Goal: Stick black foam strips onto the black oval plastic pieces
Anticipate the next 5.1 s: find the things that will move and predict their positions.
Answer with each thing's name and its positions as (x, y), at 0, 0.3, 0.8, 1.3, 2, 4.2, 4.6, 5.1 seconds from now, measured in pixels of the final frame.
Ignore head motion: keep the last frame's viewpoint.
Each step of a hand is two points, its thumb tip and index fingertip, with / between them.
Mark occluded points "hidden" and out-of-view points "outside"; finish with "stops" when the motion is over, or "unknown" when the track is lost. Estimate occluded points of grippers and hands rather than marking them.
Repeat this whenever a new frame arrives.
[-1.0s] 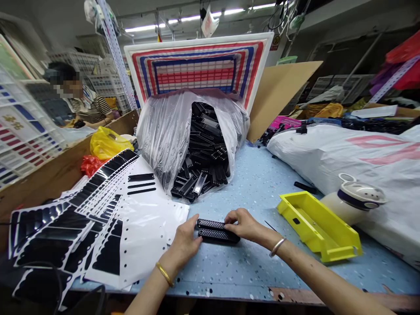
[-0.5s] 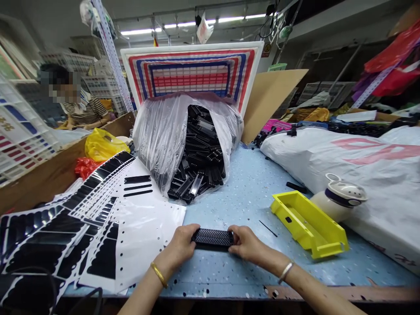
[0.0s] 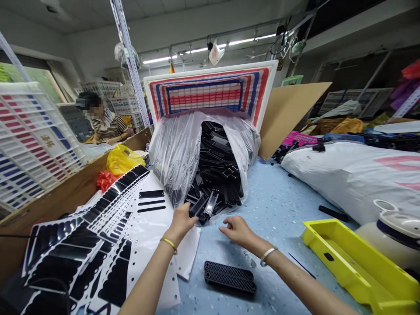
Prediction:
pair of black oval plastic pieces: (230, 277) (230, 277) (230, 277) (230, 277) (230, 277) (230, 277) (237, 291) (278, 304)
black oval plastic piece: (196, 208) (199, 203) (203, 213) (217, 226) (235, 241) (226, 259) (228, 262) (223, 264)
black oval plastic piece: (211, 202) (212, 202) (231, 232) (240, 252) (239, 252) (227, 269) (230, 272) (227, 274)
left hand: (194, 218)/(195, 213) (196, 213)/(194, 214) (197, 226)/(195, 225) (209, 238)/(209, 229) (224, 250)/(225, 242) (206, 239)/(210, 233) (206, 249)/(207, 238) (243, 276)/(240, 260)
right hand: (220, 227)/(222, 228) (205, 208)/(213, 214) (244, 240)/(238, 236) (255, 245)/(252, 243) (251, 241)/(247, 247) (238, 234)/(235, 243) (243, 242)/(231, 250) unknown

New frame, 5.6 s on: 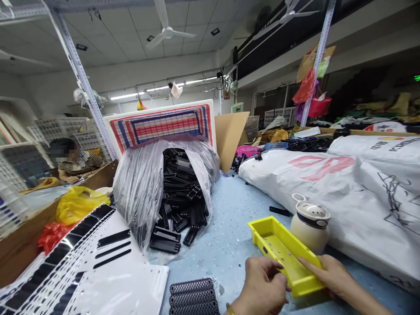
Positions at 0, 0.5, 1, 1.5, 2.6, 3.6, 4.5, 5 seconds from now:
yellow plastic bin: (285, 254) (259, 247) (259, 243) (237, 239) (287, 252) stops
handful of small metal nuts: hidden (253, 246) (255, 241) (228, 234) (175, 273) hidden (161, 288) (160, 286)
left hand: (288, 275)/(277, 263) (252, 253)/(242, 242) (254, 257)/(246, 240) (222, 225)/(227, 225) (187, 254)/(185, 248) (167, 273)/(170, 276) (166, 272)/(169, 275) (163, 268)/(168, 269)
right hand: (290, 249)/(309, 269) (274, 249)/(275, 249) (268, 250)/(267, 249) (247, 249)/(248, 247) unknown

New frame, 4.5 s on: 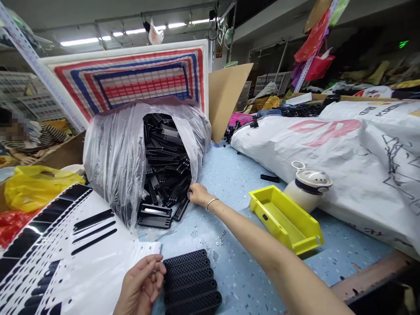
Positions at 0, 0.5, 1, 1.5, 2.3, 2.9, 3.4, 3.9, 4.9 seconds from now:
handful of small metal nuts: (154, 273) (152, 272) (165, 275) hidden hidden hidden (194, 268) stops
left hand: (159, 259)/(162, 258) (154, 256)/(160, 254) (164, 255)/(172, 250) (190, 274)/(203, 285) unknown
right hand: (187, 195)/(188, 190) (199, 230)/(201, 230) (231, 257)/(232, 262) (249, 260)/(245, 253) (240, 282)/(241, 273) (237, 280)/(243, 283) (246, 264)/(241, 270) (243, 257)/(244, 266) (199, 271)/(194, 278)

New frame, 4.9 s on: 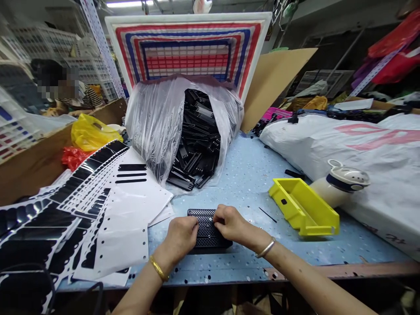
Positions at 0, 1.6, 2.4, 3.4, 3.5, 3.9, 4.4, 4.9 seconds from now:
yellow plastic bin: (303, 207) (299, 206) (304, 206) (309, 208) (314, 208) (309, 206) (299, 206) (302, 205)
left hand: (195, 224)/(198, 230) (187, 242)/(185, 241) (207, 234)/(206, 242) (299, 210)/(299, 211) (294, 205)/(295, 207) (208, 189)/(209, 192) (206, 220)/(211, 221) (200, 212)/(203, 218)
right hand: (219, 224)/(214, 227) (306, 204)/(298, 204) (253, 219)/(253, 227) (322, 213)/(314, 211) (323, 212)/(315, 211) (303, 216)/(299, 215) (303, 198)/(300, 201) (218, 218)/(214, 221)

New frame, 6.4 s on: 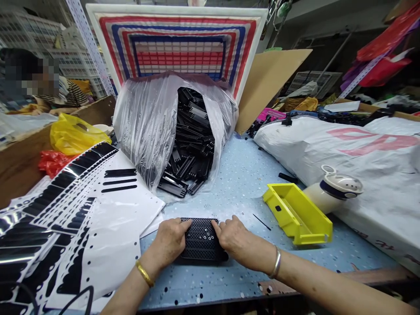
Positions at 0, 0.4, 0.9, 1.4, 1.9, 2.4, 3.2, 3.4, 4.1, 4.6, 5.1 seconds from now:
left hand: (178, 228)/(192, 224) (177, 230)/(191, 223) (163, 229)/(183, 220) (166, 237)/(182, 221) (185, 236)/(192, 235) (184, 244)/(198, 238) (180, 246)/(194, 239) (179, 245)/(194, 238) (174, 239)/(189, 225) (172, 243)/(191, 228) (169, 242)/(187, 226)
right hand: (228, 235)/(213, 224) (236, 238)/(216, 225) (235, 237)/(215, 225) (233, 238)/(214, 225) (222, 233)/(207, 229) (235, 237)/(213, 230) (238, 245)/(215, 231) (241, 246)/(217, 230) (237, 249)/(215, 230) stops

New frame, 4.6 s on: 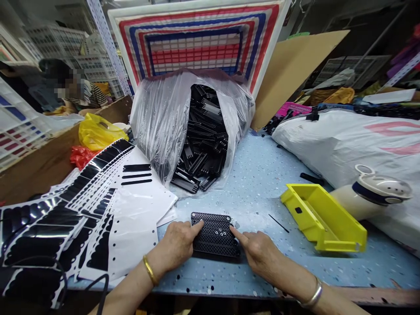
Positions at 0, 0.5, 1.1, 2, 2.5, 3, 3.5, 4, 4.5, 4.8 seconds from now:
left hand: (184, 236)/(202, 223) (181, 235)/(199, 221) (180, 236)/(198, 224) (181, 243)/(199, 230) (182, 244)/(199, 230) (182, 244)/(199, 229) (180, 246)/(196, 230) (177, 242)/(193, 225) (172, 245)/(193, 227) (176, 252)/(196, 230)
right hand: (251, 248)/(227, 228) (251, 248)/(227, 228) (246, 237)/(228, 226) (260, 256)/(231, 235) (249, 249)/(230, 235) (257, 257)/(229, 235) stops

